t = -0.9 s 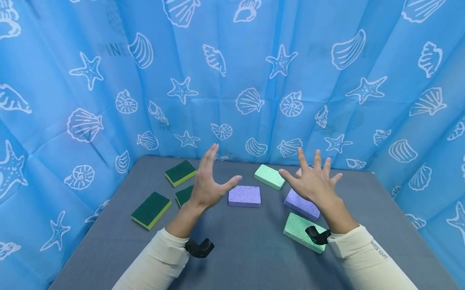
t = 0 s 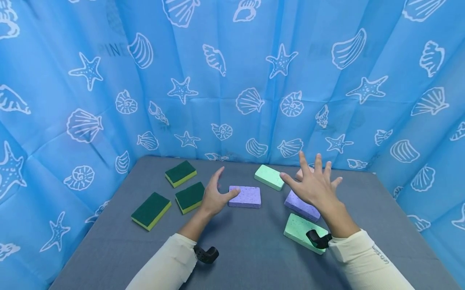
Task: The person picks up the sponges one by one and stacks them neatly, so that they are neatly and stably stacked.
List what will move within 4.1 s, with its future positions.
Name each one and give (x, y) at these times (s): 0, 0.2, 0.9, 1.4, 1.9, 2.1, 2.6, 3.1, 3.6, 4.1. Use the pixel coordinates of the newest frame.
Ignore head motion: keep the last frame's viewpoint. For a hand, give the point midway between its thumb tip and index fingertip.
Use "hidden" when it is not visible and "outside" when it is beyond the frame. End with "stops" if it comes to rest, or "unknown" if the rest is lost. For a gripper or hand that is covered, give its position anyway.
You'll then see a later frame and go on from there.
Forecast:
left hand: (236, 178) (237, 181) (238, 190) stops

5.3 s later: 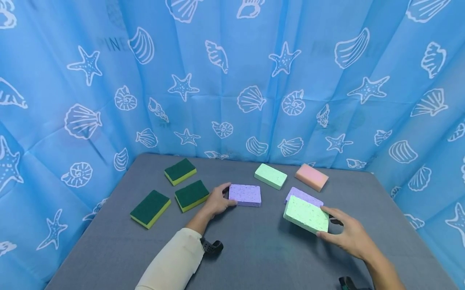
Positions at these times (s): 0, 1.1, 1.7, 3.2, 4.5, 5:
light green sponge: (306, 215) (278, 189) (264, 182) (247, 190) stops
right hand: (322, 219) (294, 191) (279, 184) (261, 189) stops

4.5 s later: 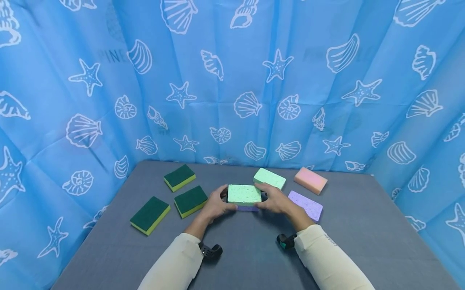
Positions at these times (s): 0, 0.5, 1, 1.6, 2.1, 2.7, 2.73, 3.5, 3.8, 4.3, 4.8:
purple sponge: (307, 206) (307, 206) (307, 206) (307, 206) (307, 206) (307, 206) (307, 206) (302, 204) (302, 205) (305, 201) (305, 196)
right hand: (260, 194) (260, 194) (265, 190) (291, 184) (316, 185) (325, 196) (325, 197) (319, 211) (319, 212) (322, 208) (323, 203)

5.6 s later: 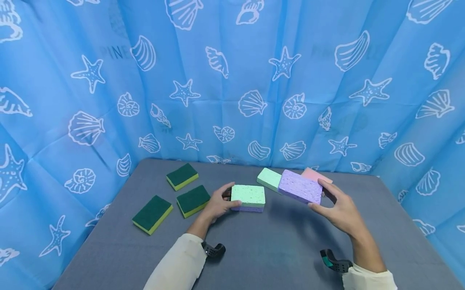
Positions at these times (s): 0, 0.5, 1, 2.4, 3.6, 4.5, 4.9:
purple sponge: (300, 187) (282, 181) (266, 181) (250, 191) stops
right hand: (317, 192) (299, 185) (283, 183) (265, 189) (265, 190) (278, 183) (291, 177)

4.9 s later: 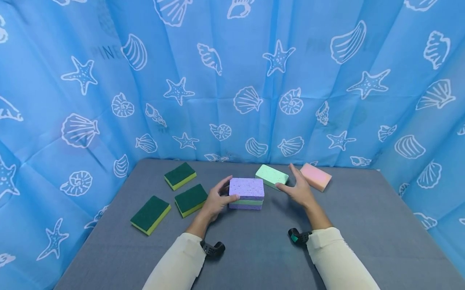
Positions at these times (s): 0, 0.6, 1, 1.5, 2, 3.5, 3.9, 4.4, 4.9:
light green sponge: (272, 176) (272, 176) (272, 176) (271, 176) (277, 176) (274, 168) (265, 171) (255, 174) (248, 178)
right hand: (289, 174) (288, 176) (288, 180) (288, 180) (295, 180) (293, 173) (285, 175) (274, 176) (267, 179)

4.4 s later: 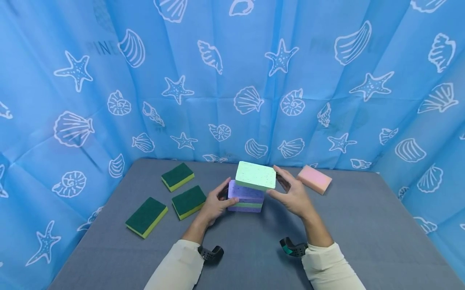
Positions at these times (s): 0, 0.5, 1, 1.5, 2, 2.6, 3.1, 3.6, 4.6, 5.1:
light green sponge: (256, 176) (248, 181) (246, 185) stops
right hand: (275, 179) (267, 182) (264, 185) (264, 186) unknown

